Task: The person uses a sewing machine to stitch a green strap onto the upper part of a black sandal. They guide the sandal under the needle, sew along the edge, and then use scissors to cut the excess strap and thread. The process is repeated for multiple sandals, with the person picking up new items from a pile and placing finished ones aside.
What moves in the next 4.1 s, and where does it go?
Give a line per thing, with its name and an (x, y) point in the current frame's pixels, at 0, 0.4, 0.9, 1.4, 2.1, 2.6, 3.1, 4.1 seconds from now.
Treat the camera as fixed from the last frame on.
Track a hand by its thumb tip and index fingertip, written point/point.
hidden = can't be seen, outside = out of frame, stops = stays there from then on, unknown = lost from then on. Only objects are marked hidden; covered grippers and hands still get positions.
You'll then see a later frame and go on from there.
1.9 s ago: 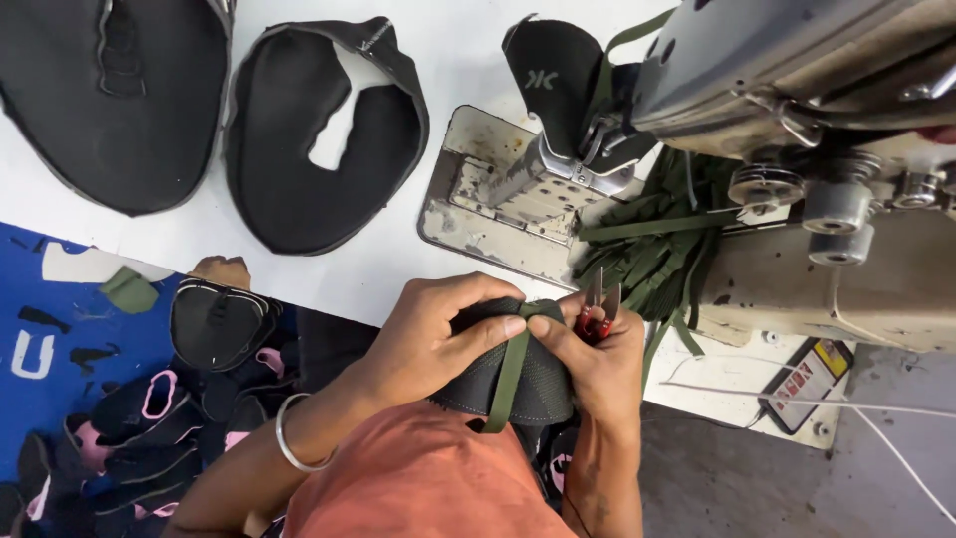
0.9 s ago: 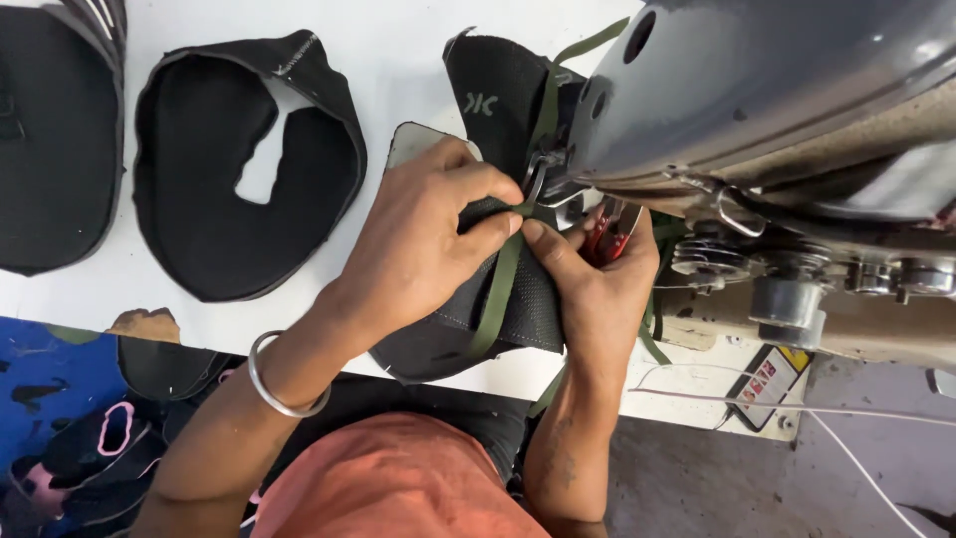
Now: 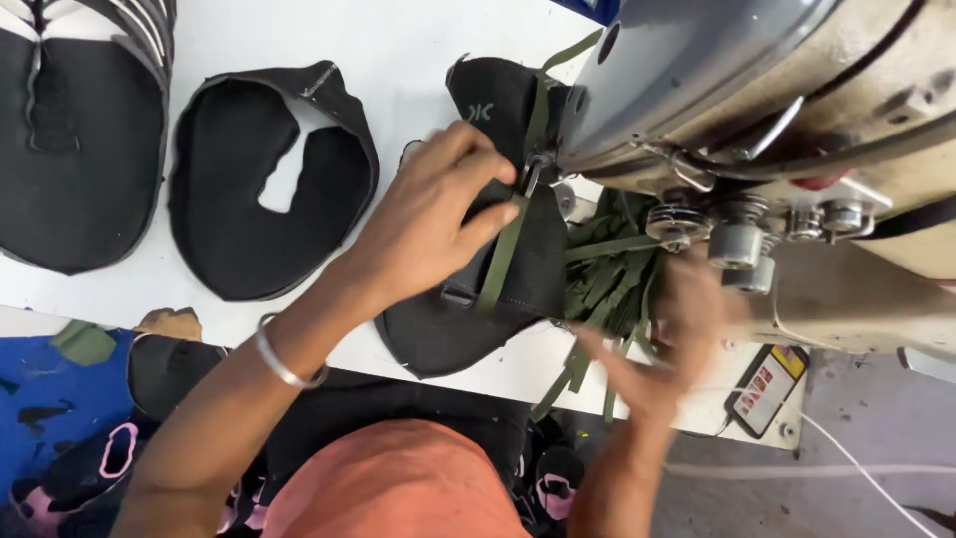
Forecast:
black sandal upper: (478, 287) (466, 303) (462, 245) (469, 236) (470, 254) (477, 259) (473, 251) (561, 235)
green strap: (505, 254) (508, 303) (498, 242) (504, 234) (502, 237) (502, 251) (508, 241) (557, 196)
red-handled thread snips: (562, 280) (551, 307) (540, 292) (550, 278) (557, 264) (564, 263) (556, 287) (636, 195)
left hand: (507, 219)/(505, 175) (487, 269)/(509, 249) (485, 304)/(491, 280) (491, 294)/(486, 284) (491, 290)/(492, 273) (488, 309)/(496, 291) (479, 313)/(496, 292) (515, 209)/(504, 168)
right hand: (580, 328)/(679, 278) (549, 295)/(538, 234) (549, 293)/(535, 220) (567, 278)/(542, 206) (568, 279)/(547, 195) (572, 270)/(546, 195) (516, 249)/(571, 213) (587, 201)/(592, 165)

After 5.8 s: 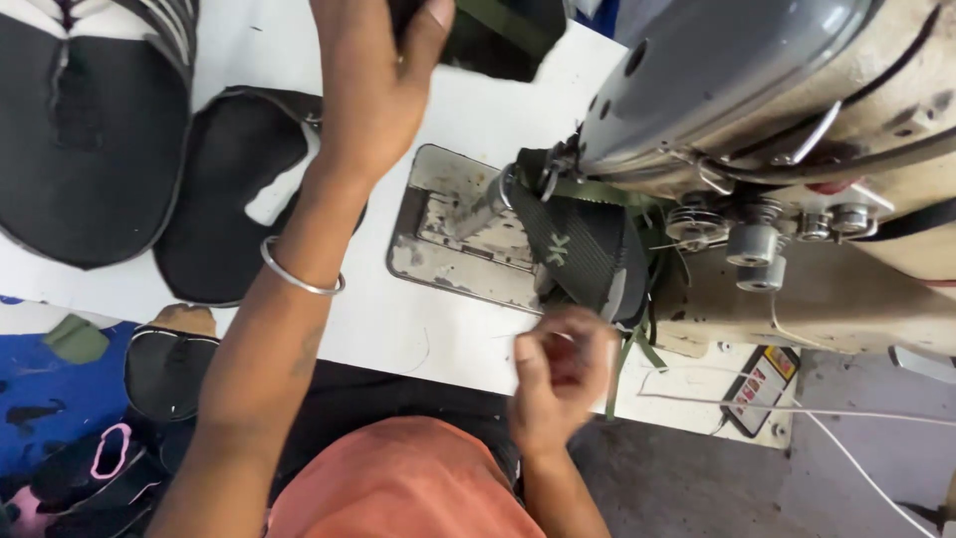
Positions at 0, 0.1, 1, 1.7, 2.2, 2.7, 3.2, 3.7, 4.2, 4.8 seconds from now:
black sandal upper: (586, 242) (586, 242) (535, 135) (525, 122) (505, 133) stops
black sandal upper: (242, 194) (242, 194) (242, 194) (242, 194) (280, 213) (283, 283) (441, 424) (447, 428) (443, 428) (462, 404)
green strap: (600, 194) (600, 194) (543, 211) (557, 137) (539, 137) stops
red-handled thread snips: (565, 351) (614, 366) (585, 246) (807, 388) (593, 230) (623, 256) (536, 419) (545, 358) (552, 357) (556, 353)
right hand: (527, 337)/(547, 316) (570, 323)/(624, 315) (559, 227)/(578, 203) (826, 350)/(878, 354) (607, 246)/(604, 219) (634, 256)/(627, 224) (499, 442)/(499, 449) (502, 369)/(505, 339) (495, 361)/(507, 365) (499, 349)/(508, 355)

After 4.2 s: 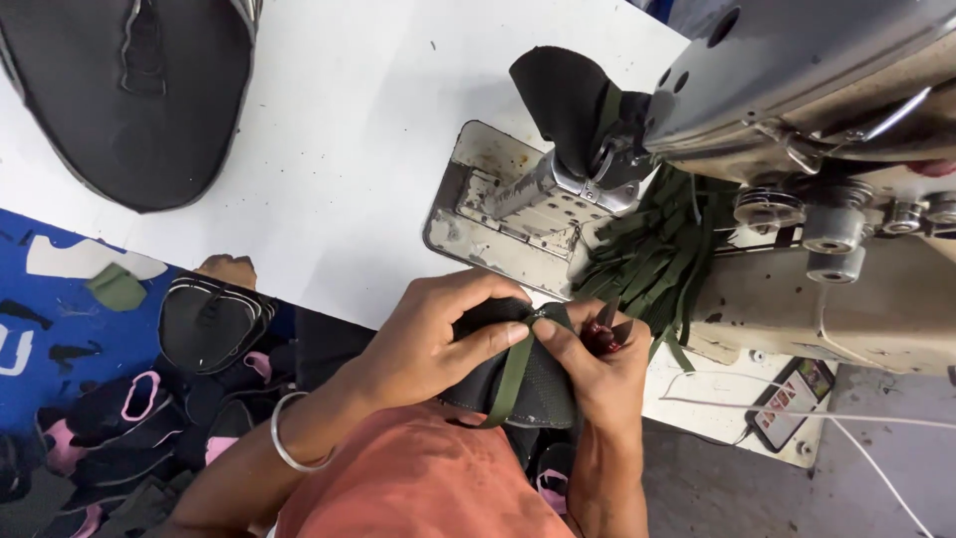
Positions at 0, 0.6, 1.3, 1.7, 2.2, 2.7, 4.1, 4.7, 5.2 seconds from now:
black sandal upper: (508, 374) (520, 361) (546, 308) (555, 254) (558, 250) (576, 245) (547, 208) stops
green strap: (511, 377) (529, 357) (568, 270) (604, 209) (606, 201) (627, 208) (612, 209) (617, 176) (612, 168)
red-handled thread snips: (603, 329) (607, 326) (634, 280) (667, 217) (661, 206) hidden (617, 275) (619, 269) (619, 242)
left hand: (523, 333)/(524, 303) (535, 312)/(535, 278) (567, 252)/(567, 239) (590, 199)/(592, 174) (589, 188)/(587, 166) (604, 182)/(596, 162) (572, 256)/(585, 234) (568, 266)/(580, 240) (579, 241)/(583, 220)
right hand: (545, 327)/(556, 333) (550, 316)/(557, 323) (576, 265)/(584, 269) (599, 205)/(635, 215) (599, 194)/(633, 213) (913, 358)/outside (614, 272)/(618, 195) (617, 266)/(620, 187) (631, 249)/(623, 164)

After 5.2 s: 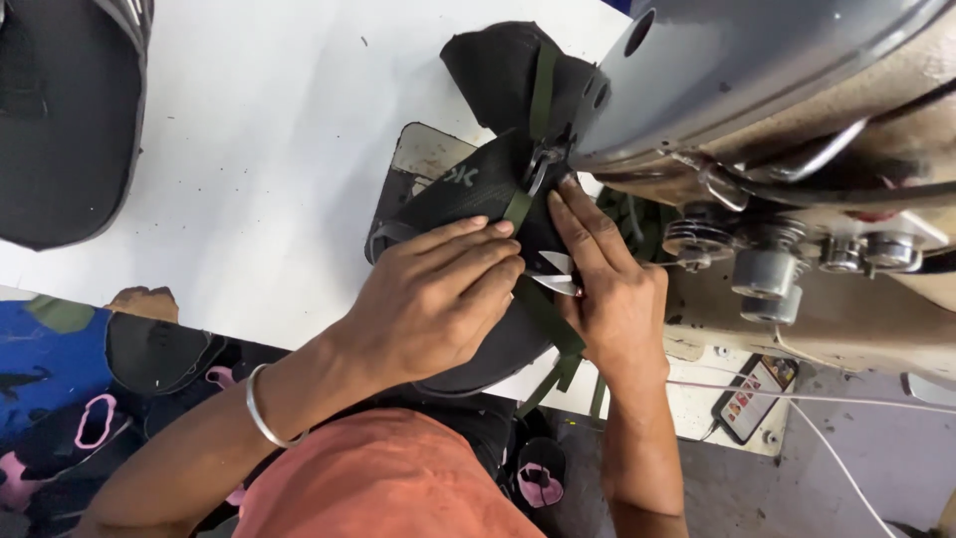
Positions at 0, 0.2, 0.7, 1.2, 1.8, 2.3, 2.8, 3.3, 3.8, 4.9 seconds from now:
black sandal upper: (511, 78) (511, 78) (511, 78) (511, 78) (511, 78) (511, 78) (418, 89) (297, 37) hidden hidden
black sandal upper: (478, 247) (472, 256) (482, 291) (463, 292) (573, 242) (567, 261) (574, 275) (574, 275) (578, 256) (527, 96)
green strap: (542, 90) (542, 90) (542, 90) (542, 90) (542, 90) (542, 90) (427, 94) (435, 164) hidden hidden
green strap: (515, 239) (507, 256) (496, 316) (485, 298) (567, 193) (600, 214) (600, 214) (600, 214) (600, 214) (573, 117)
red-handled thread snips: (560, 275) (565, 276) (563, 281) (560, 285) (661, 212) (578, 259) (479, 314) (482, 216) (684, 305) (784, 372)
left hand: (512, 285)/(515, 261) (509, 290)/(514, 264) (489, 311)/(508, 295) (482, 185)/(506, 142) (526, 213)/(523, 172) (513, 222)/(496, 155) (442, 96)/(432, 48) (439, 136)/(413, 106) (549, 159)/(581, 135) (532, 193)/(530, 124)
right hand: (576, 280)/(558, 193) (565, 274)/(560, 196) (559, 326)/(593, 291) (511, 248)/(552, 251) (602, 202)/(603, 182) (685, 224)/(716, 215) (515, 288)/(460, 311) (510, 184)/(481, 226) (660, 288)/(697, 267) (807, 357)/(850, 359)

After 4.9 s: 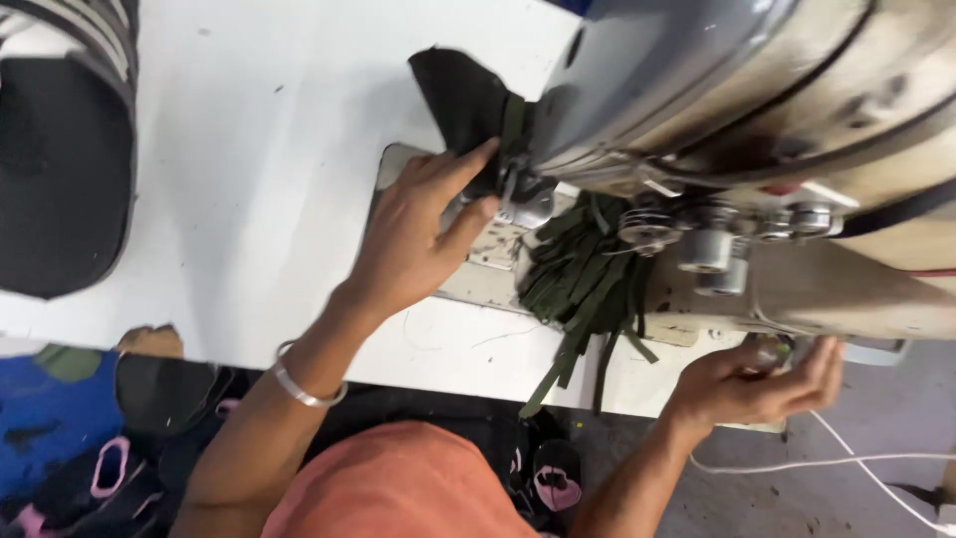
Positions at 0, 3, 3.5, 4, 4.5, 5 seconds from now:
black sandal upper: (475, 112) hidden (448, 157) stops
green strap: hidden hidden hidden hidden (562, 388) (478, 364)
red-handled thread snips: (771, 354) (742, 364) (703, 361) (666, 359) (629, 356) (520, 338)
right hand: (790, 337)/(833, 335) (715, 355)/(723, 344) (630, 173)/(667, 151) (657, 185)/(671, 176) (591, 341)/(584, 338) (484, 347)/(486, 340)

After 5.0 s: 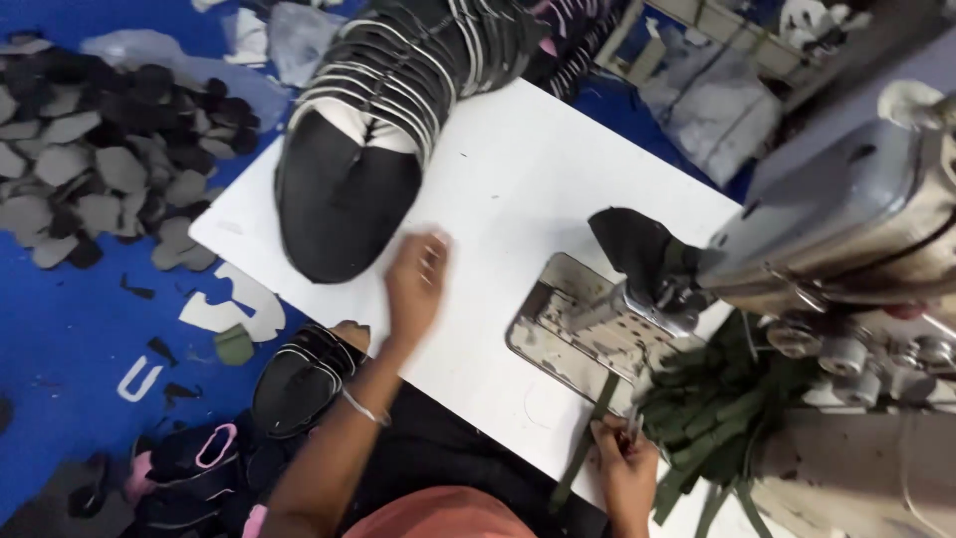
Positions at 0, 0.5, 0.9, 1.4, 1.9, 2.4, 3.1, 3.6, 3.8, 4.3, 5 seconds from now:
black sandal upper: (344, 194) (421, 313) (461, 372) (552, 439) (569, 454) (571, 461) (579, 455) (615, 358) (629, 341) (630, 342) (614, 351)
green strap: (586, 441) (605, 431) (615, 447) (669, 516) (576, 463) (570, 478) (573, 465) (629, 367) (633, 360) stops
red-handled thread snips: (632, 430) (643, 431) (659, 433) (740, 532) (688, 489) (653, 446) (656, 444) (719, 345) (723, 345) (724, 339) (930, 536)
left hand: (448, 250)/(444, 236) (467, 366)/(433, 315) (485, 269)/(456, 243) (560, 403)/(566, 389) (582, 436)/(587, 406) (584, 435)/(582, 413) (590, 414)/(593, 385) (654, 316)/(657, 301) (659, 312)/(661, 294) (657, 306)/(658, 291) (652, 313)/(649, 294)
right hand: (596, 427)/(599, 423) (612, 433)/(612, 431) (629, 425)/(622, 440) (692, 501)/(691, 502) (621, 462)/(623, 440) (595, 441)/(601, 439) (600, 426)/(606, 433) (660, 330)/(672, 340) (664, 325)/(691, 333) (667, 317)/(698, 326) (938, 475)/outside

